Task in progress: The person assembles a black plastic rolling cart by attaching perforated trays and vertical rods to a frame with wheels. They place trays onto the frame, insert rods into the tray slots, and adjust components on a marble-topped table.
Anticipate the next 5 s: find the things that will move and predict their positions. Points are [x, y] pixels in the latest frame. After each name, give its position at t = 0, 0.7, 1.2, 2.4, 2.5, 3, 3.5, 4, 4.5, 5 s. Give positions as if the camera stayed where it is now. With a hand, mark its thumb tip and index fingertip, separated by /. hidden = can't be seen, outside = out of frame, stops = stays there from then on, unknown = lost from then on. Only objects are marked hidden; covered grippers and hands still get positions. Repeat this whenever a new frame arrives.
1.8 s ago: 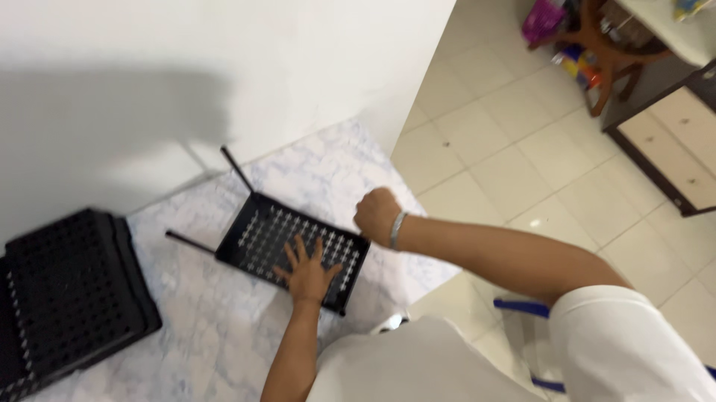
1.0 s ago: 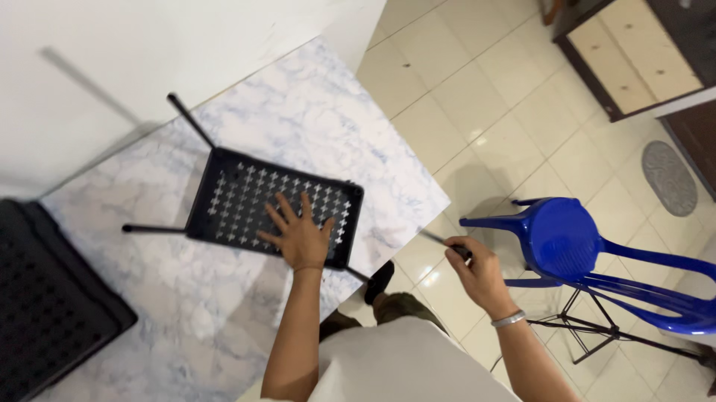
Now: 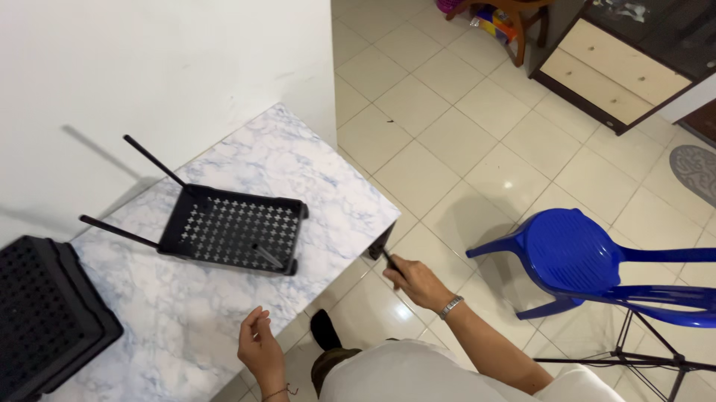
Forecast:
black rod: [392, 262] [399, 369] [342, 357] outside outside outside outside outside outside outside
left hand: [261, 320]/[261, 309] [347, 354]/[339, 343] outside/[286, 399] outside outside outside outside outside outside outside
right hand: [385, 272]/[393, 276] [431, 371]/[424, 362] [390, 317]/[383, 309] outside outside outside outside outside outside outside

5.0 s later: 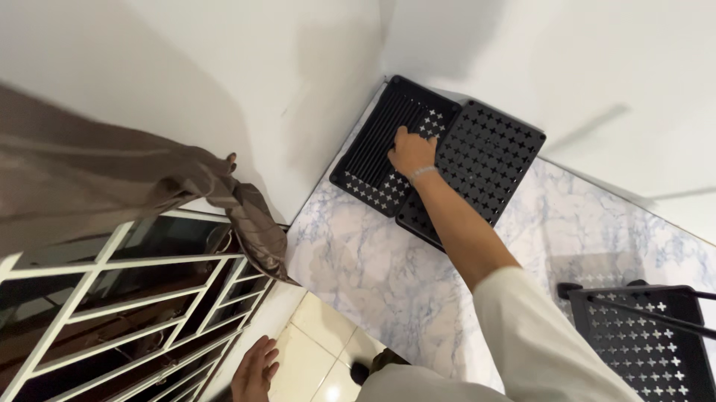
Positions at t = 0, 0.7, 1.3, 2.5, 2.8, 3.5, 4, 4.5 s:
black perforated cart tray with wheels: [642, 348] [642, 348] [642, 348] [642, 348] [642, 348] [620, 348] [624, 351] [629, 353]
left hand: [256, 349]/[263, 340] outside outside outside outside/[524, 399] outside stops
right hand: [394, 152]/[401, 142] [467, 385]/[469, 382] outside outside outside outside outside outside

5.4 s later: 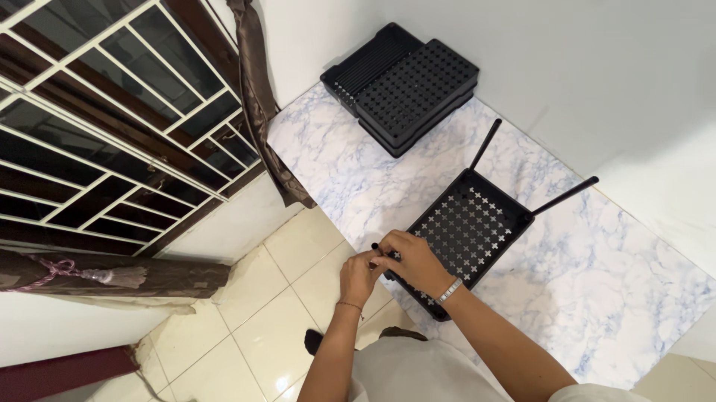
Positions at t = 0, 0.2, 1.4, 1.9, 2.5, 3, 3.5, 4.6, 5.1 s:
black rod: [378, 254] [377, 252] [384, 236] [372, 279] [299, 248] [275, 242] [273, 182] [370, 81] [371, 75]
left hand: [387, 263]/[381, 260] [388, 261]/[381, 258] [389, 267]/[383, 259] [339, 261]/[342, 254] [253, 262]/[254, 253] [250, 281]/[254, 271] [247, 214]/[251, 208] [346, 97]/[354, 90] [353, 92]/[355, 86]
right hand: [375, 260]/[384, 251] [376, 260]/[384, 251] [380, 245]/[376, 231] [383, 295]/[384, 281] [338, 243]/[338, 240] [264, 248]/[265, 245] [367, 182]/[372, 177] [416, 162]/[419, 160] [415, 162]/[417, 160]

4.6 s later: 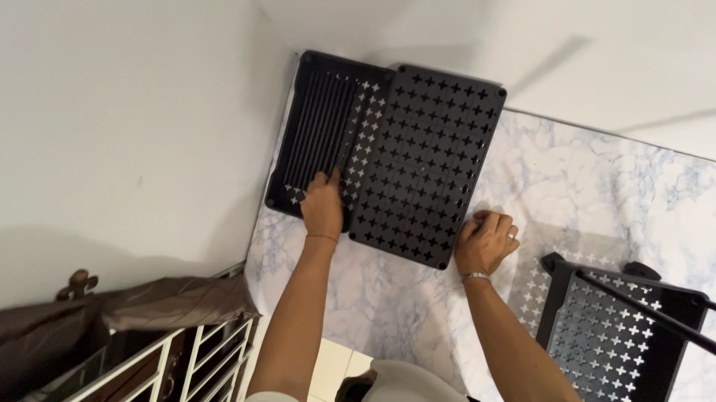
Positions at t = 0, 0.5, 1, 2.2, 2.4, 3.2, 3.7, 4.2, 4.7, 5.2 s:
left hand: [331, 185]/[335, 166] [336, 174]/[332, 160] [335, 170]/[331, 158] outside/[258, 401] outside outside outside outside outside outside
right hand: [475, 221]/[478, 216] [475, 222]/[476, 218] [475, 222]/[478, 216] [444, 345]/[462, 323] outside/[444, 385] outside outside outside outside outside

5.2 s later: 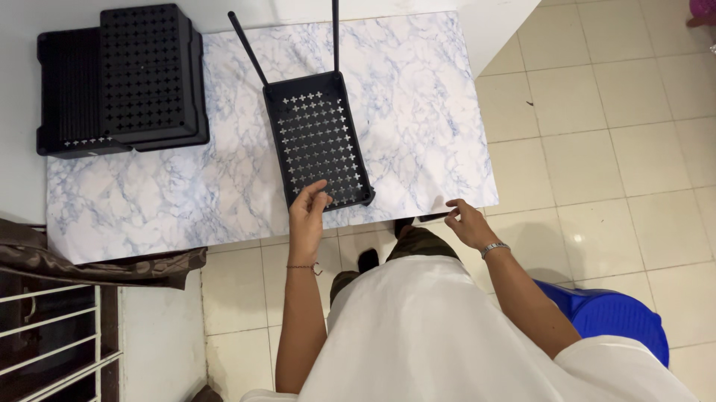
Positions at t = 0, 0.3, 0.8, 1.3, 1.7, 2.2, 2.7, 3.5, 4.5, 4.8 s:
black perforated cart tray with wheels: [318, 143] [318, 143] [318, 143] [318, 143] [318, 143] [318, 143] [318, 143] [318, 143] [305, 165] [301, 158]
black rod: [336, 33] [336, 33] [336, 33] [336, 33] [336, 33] [336, 33] [336, 33] [336, 33] [336, 33] [313, 35]
left hand: [324, 195]/[326, 184] [324, 193]/[327, 182] [328, 191]/[331, 180] [327, 191]/[330, 180] [325, 187]/[327, 177] [326, 191]/[328, 181] [333, 189]/[335, 180] [286, 199]/[289, 191] [323, 174]/[300, 157] [351, 169]/[324, 140]
right hand: [447, 219]/[450, 205] [446, 219]/[448, 206] [447, 218]/[450, 204] [448, 219]/[450, 206] [447, 219]/[449, 206] [447, 220]/[448, 206] [443, 219]/[444, 205] [430, 199]/[425, 192] [325, 76]/[332, 48] [309, 47]/[316, 55]

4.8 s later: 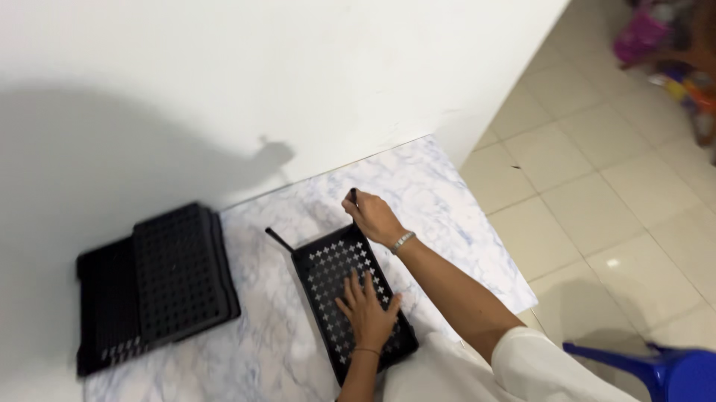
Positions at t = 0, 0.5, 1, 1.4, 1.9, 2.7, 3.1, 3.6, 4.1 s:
black perforated cart tray with wheels: [354, 301] [408, 277] [422, 286] [452, 281] [462, 280] [434, 274] [426, 279] stops
black rod: [355, 204] [504, 243] [526, 289] [553, 304] [558, 296] [554, 279] [530, 285] [518, 286] [522, 286]
left hand: [401, 297]/[367, 272] [435, 321]/[439, 289] [460, 327]/[453, 286] [472, 310]/[471, 299] [468, 304]/[467, 307] [478, 300]/[472, 296] [479, 300]/[472, 295] [484, 295]/[476, 292] [480, 295]/[477, 290]
right hand: [345, 204]/[351, 206] [499, 240]/[494, 248] [502, 290]/[507, 286] [534, 299]/[507, 315] [510, 304]/[516, 316] [521, 296]/[514, 285] [522, 300]/[525, 292] [525, 293]/[542, 296] [539, 300]/[553, 300]

